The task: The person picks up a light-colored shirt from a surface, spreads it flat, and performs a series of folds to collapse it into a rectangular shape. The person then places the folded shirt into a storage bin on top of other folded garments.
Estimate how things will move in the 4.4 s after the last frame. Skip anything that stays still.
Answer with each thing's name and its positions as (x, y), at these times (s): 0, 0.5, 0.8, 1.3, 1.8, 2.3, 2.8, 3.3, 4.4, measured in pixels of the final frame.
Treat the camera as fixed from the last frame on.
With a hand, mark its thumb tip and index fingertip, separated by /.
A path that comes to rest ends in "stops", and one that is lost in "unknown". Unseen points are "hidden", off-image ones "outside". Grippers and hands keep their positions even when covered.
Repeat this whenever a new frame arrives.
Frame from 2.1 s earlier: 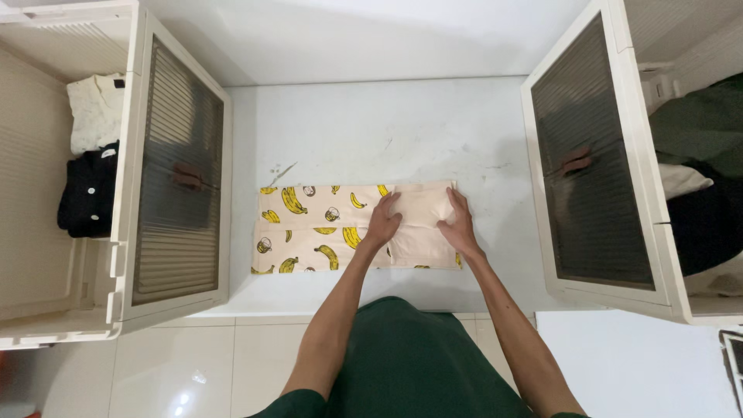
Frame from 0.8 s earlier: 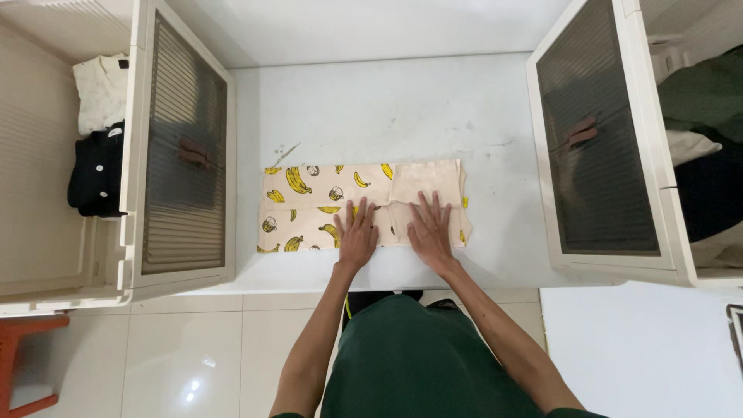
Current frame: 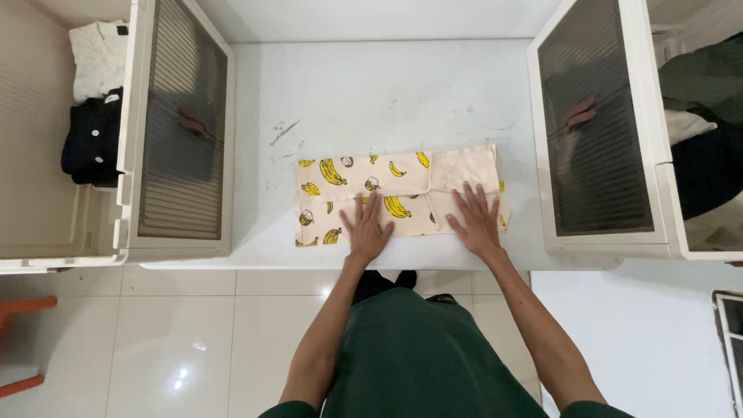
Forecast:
left hand: (392, 224)/(378, 195) (336, 234)/(306, 215) (375, 222)/(361, 192) (339, 223)/(318, 205) (314, 208)/(283, 204) (300, 201)/(300, 215) (301, 194)/(309, 198) (304, 190)/(318, 188) (427, 177)/(433, 180)
right hand: (449, 217)/(455, 190) (481, 207)/(495, 190) (432, 215)/(440, 190) (460, 214)/(463, 192) (462, 215)/(466, 194) (459, 215)/(464, 194) (460, 214)/(464, 192) (466, 205)/(478, 182) (456, 182)/(440, 176)

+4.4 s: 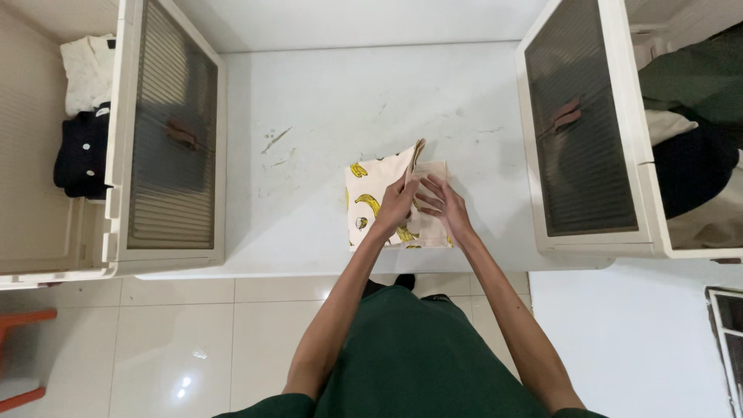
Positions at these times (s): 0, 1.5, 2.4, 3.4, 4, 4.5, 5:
cream banana-print shirt: (395, 203) (398, 202) (399, 208) (399, 200) (400, 203) (390, 218) (390, 224)
left hand: (416, 178)/(423, 181) (380, 253)/(375, 217) (379, 220)/(372, 195) (388, 214)/(368, 172) (384, 196)/(368, 165) (378, 203)/(366, 172) (364, 256)/(349, 232)
right hand: (445, 183)/(430, 177) (436, 212)/(446, 195) (408, 216)/(406, 196) (385, 198)/(384, 173) (415, 186)/(429, 159) (411, 213)/(431, 187) (399, 220)/(391, 197)

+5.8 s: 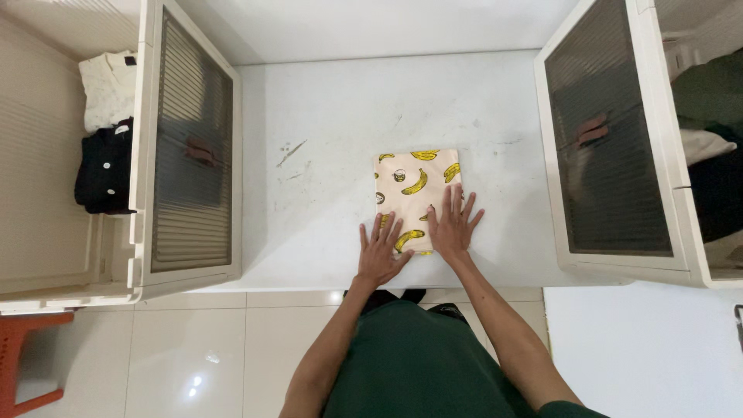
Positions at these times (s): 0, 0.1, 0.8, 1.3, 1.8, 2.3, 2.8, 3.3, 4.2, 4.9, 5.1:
cream banana-print shirt: (418, 201) (420, 200) (416, 197) (413, 205) (412, 203) (374, 193) (373, 199) (373, 206) (377, 215) (372, 211) (370, 211)
left hand: (412, 251)/(400, 219) (410, 249)/(397, 215) (377, 250)/(374, 229) (376, 264)/(370, 248) (376, 233)/(369, 237) (336, 238)/(332, 222) (336, 246)/(336, 226) (331, 234)/(327, 219) (338, 216)/(336, 207) (354, 226)/(341, 204) (370, 222)/(357, 195)
right hand: (430, 210)/(451, 187) (429, 209)/(450, 186) (452, 233)/(452, 220) (449, 243)/(457, 229) (451, 231)/(463, 214) (423, 224)/(410, 212) (415, 246)/(412, 227) (418, 226)/(421, 217) (416, 193)/(419, 194) (402, 205)/(405, 189) (377, 210)/(380, 187)

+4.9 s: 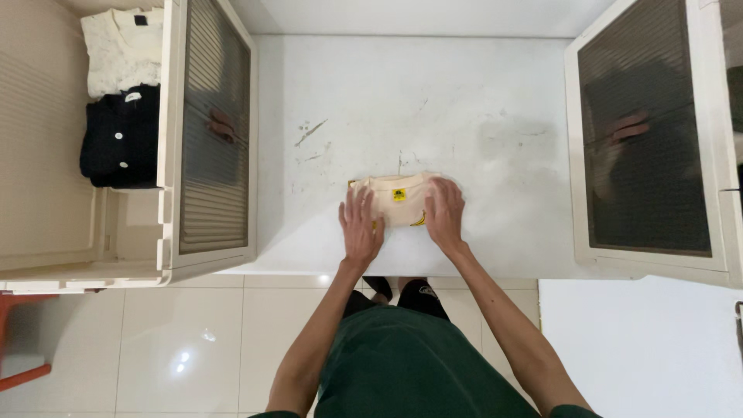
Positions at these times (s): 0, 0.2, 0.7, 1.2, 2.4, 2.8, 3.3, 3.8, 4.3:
cream banana-print shirt: (398, 201) (394, 200) (397, 201) (400, 205) (406, 258) (394, 256) (344, 247) (168, 167) (89, 84)
left hand: (379, 215)/(367, 192) (393, 212)/(382, 183) (394, 212)/(381, 183) (380, 231)/(364, 204) (370, 257)/(370, 249) (343, 240)/(343, 239) (275, 241)/(296, 217) (63, 142)/(121, 144) (22, 65)/(55, 78)
right hand: (428, 196)/(432, 180) (402, 200)/(406, 176) (403, 198)/(405, 175) (439, 217)/(447, 199) (439, 252)/(443, 242) (438, 245)/(424, 239) (408, 227)/(390, 202) (237, 163)/(230, 133) (122, 78)/(130, 22)

